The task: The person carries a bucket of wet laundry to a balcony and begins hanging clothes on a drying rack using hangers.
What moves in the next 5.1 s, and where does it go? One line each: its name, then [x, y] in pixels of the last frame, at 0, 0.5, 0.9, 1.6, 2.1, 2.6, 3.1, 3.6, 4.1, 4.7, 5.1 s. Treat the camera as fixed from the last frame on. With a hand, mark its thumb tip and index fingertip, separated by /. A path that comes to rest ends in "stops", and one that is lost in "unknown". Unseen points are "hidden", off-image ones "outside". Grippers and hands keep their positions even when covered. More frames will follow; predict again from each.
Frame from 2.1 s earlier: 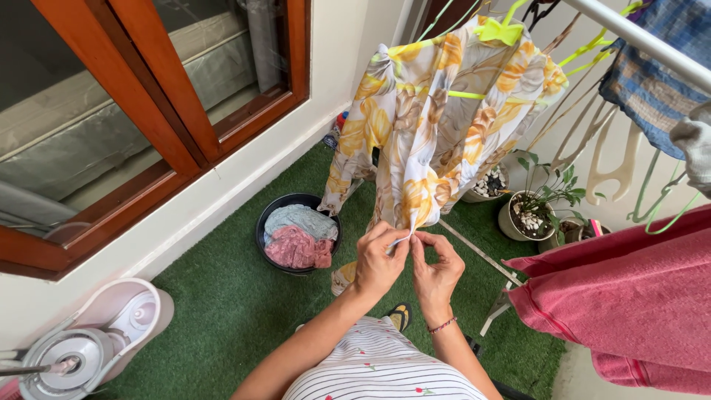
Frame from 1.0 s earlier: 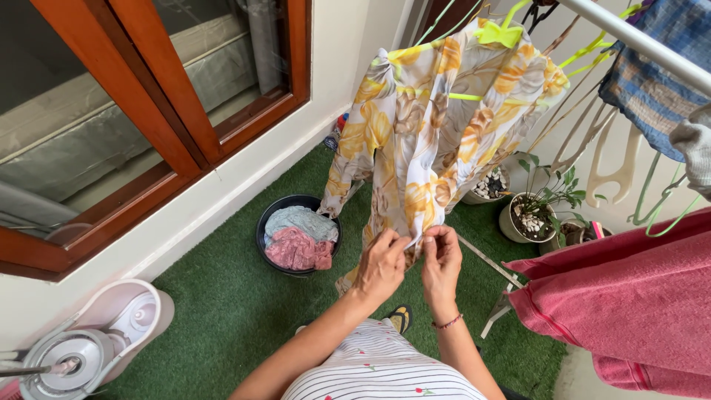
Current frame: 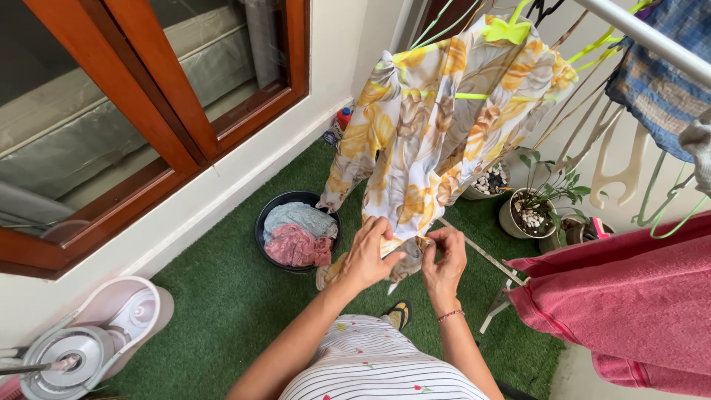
left hand: [400, 253]/[387, 236] [382, 247]/[374, 237] [386, 239]/[379, 234] [400, 233]/[399, 234] [418, 242]/[420, 236] [419, 243]/[423, 236] [415, 245]/[422, 238] [410, 244]/[419, 238] [407, 245]/[416, 240] [402, 237]/[408, 229] [406, 243]/[398, 235]
right hand: [433, 243]/[434, 237] [426, 247]/[428, 241] [439, 247]/[442, 240] [459, 256]/[452, 240] [440, 249]/[439, 241] [441, 247]/[435, 238] [439, 248]/[432, 235] [438, 250]/[429, 238] [433, 252]/[426, 240] [455, 237]/[451, 225] [453, 248]/[446, 232]

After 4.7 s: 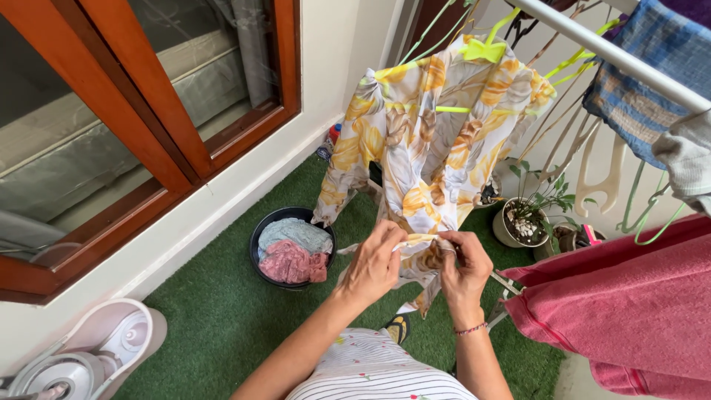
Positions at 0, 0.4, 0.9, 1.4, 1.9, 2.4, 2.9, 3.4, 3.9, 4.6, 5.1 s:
left hand: [396, 248]/[402, 239] [400, 253]/[392, 246] [399, 234]/[388, 232] [400, 233]/[391, 232] [416, 243]/[412, 238] [419, 251]/[423, 244] [418, 256]/[424, 247] [408, 260]/[409, 260] [401, 250]/[406, 245] [417, 253]/[423, 254] [415, 254]/[418, 254]
right hand: [448, 247]/[444, 235] [446, 257]/[439, 242] [448, 249]/[445, 244] [459, 263]/[454, 246] [447, 261]/[439, 249] [430, 262]/[434, 253] [430, 268]/[433, 256] [426, 265]/[426, 248] [441, 256]/[444, 244] [420, 263]/[429, 258] [430, 256]/[421, 252]

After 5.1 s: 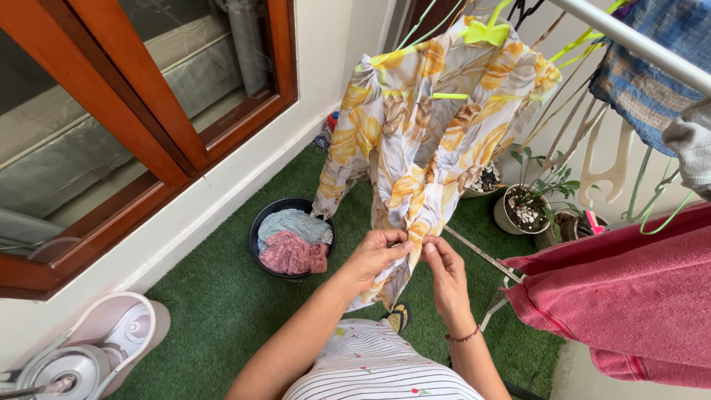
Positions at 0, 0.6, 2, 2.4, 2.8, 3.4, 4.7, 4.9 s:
left hand: [412, 245]/[415, 245] [412, 243]/[408, 243] [400, 240]/[399, 231] [401, 242]/[403, 232] [400, 242]/[403, 233] [396, 245]/[404, 239] [405, 254]/[402, 246] [397, 254]/[396, 248]
right hand: [428, 247]/[418, 242] [417, 248]/[414, 247] [414, 240]/[419, 242] [413, 239]/[411, 239] [415, 239]/[412, 238] [424, 235]/[421, 235] [411, 246]/[413, 245] [412, 250]/[415, 249]

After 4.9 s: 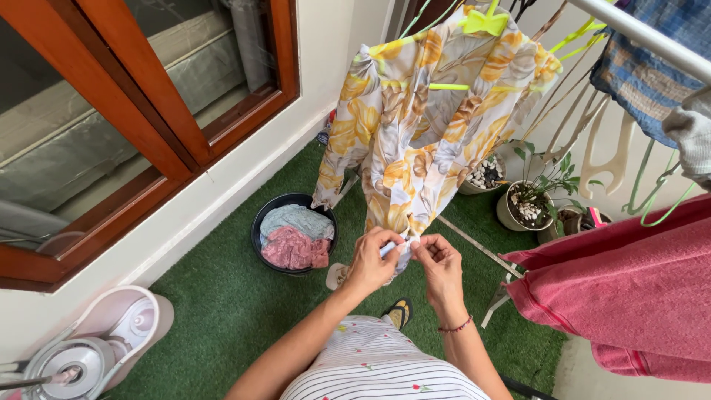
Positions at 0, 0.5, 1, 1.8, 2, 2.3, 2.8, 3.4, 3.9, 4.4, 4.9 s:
left hand: [399, 248]/[398, 242] [376, 251]/[371, 249] [389, 248]/[387, 243] [394, 240]/[392, 234] [395, 238]/[392, 233] [393, 237]/[392, 231] [413, 249]/[413, 241] [412, 251]/[412, 241] [409, 252]/[411, 241] [408, 249]/[408, 239] [411, 254]/[415, 243]
right hand: [414, 244]/[417, 243] [408, 260]/[410, 255] [404, 265]/[407, 250] [414, 247]/[418, 247] [420, 246]/[417, 240] [419, 251]/[418, 246] [424, 250]/[430, 243] [418, 245]/[424, 240] [419, 244]/[421, 238] [420, 244]/[421, 238] [421, 258]/[424, 242]

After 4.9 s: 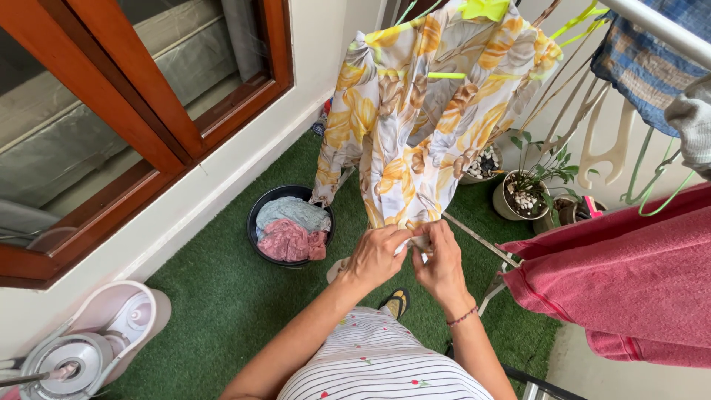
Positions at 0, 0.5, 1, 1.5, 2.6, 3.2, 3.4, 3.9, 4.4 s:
left hand: [406, 246]/[410, 234] [399, 240]/[400, 232] [397, 237]/[400, 228] [397, 248]/[395, 236] [398, 237]/[397, 229] [396, 238]/[397, 237] [392, 241]/[396, 239] [387, 241]/[393, 240] [388, 234]/[389, 227]
right hand: [417, 249]/[420, 233] [416, 244]/[421, 236] [424, 247]/[421, 237] [451, 243]/[442, 227] [418, 245]/[410, 235] [424, 247]/[412, 231] [420, 245]/[411, 228] [419, 246]/[408, 235] [426, 237]/[416, 225]

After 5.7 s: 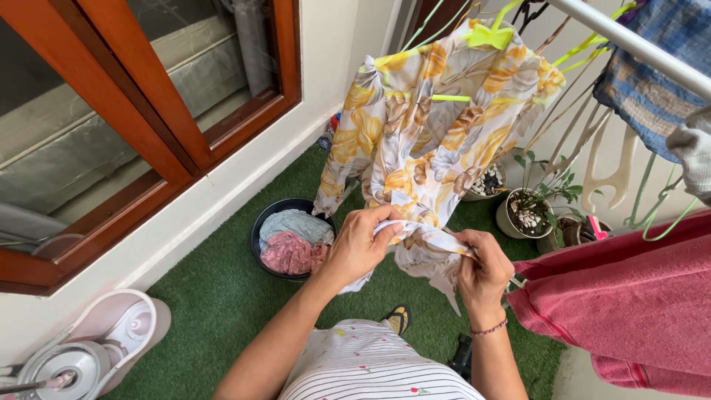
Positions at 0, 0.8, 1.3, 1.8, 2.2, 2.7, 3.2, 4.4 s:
left hand: [401, 226]/[397, 222] [425, 242]/[423, 239] [416, 248]/[417, 247] [418, 246]/[414, 243] [413, 244]/[415, 236] [409, 241]/[419, 235] [404, 242]/[419, 236] [383, 247]/[380, 234]
right hand: [471, 250]/[463, 236] [442, 260]/[447, 246] [437, 257]/[438, 240] [443, 255]/[442, 239] [442, 259]/[447, 239] [445, 259]/[444, 236] [442, 259]/[438, 235] [476, 238]/[467, 227]

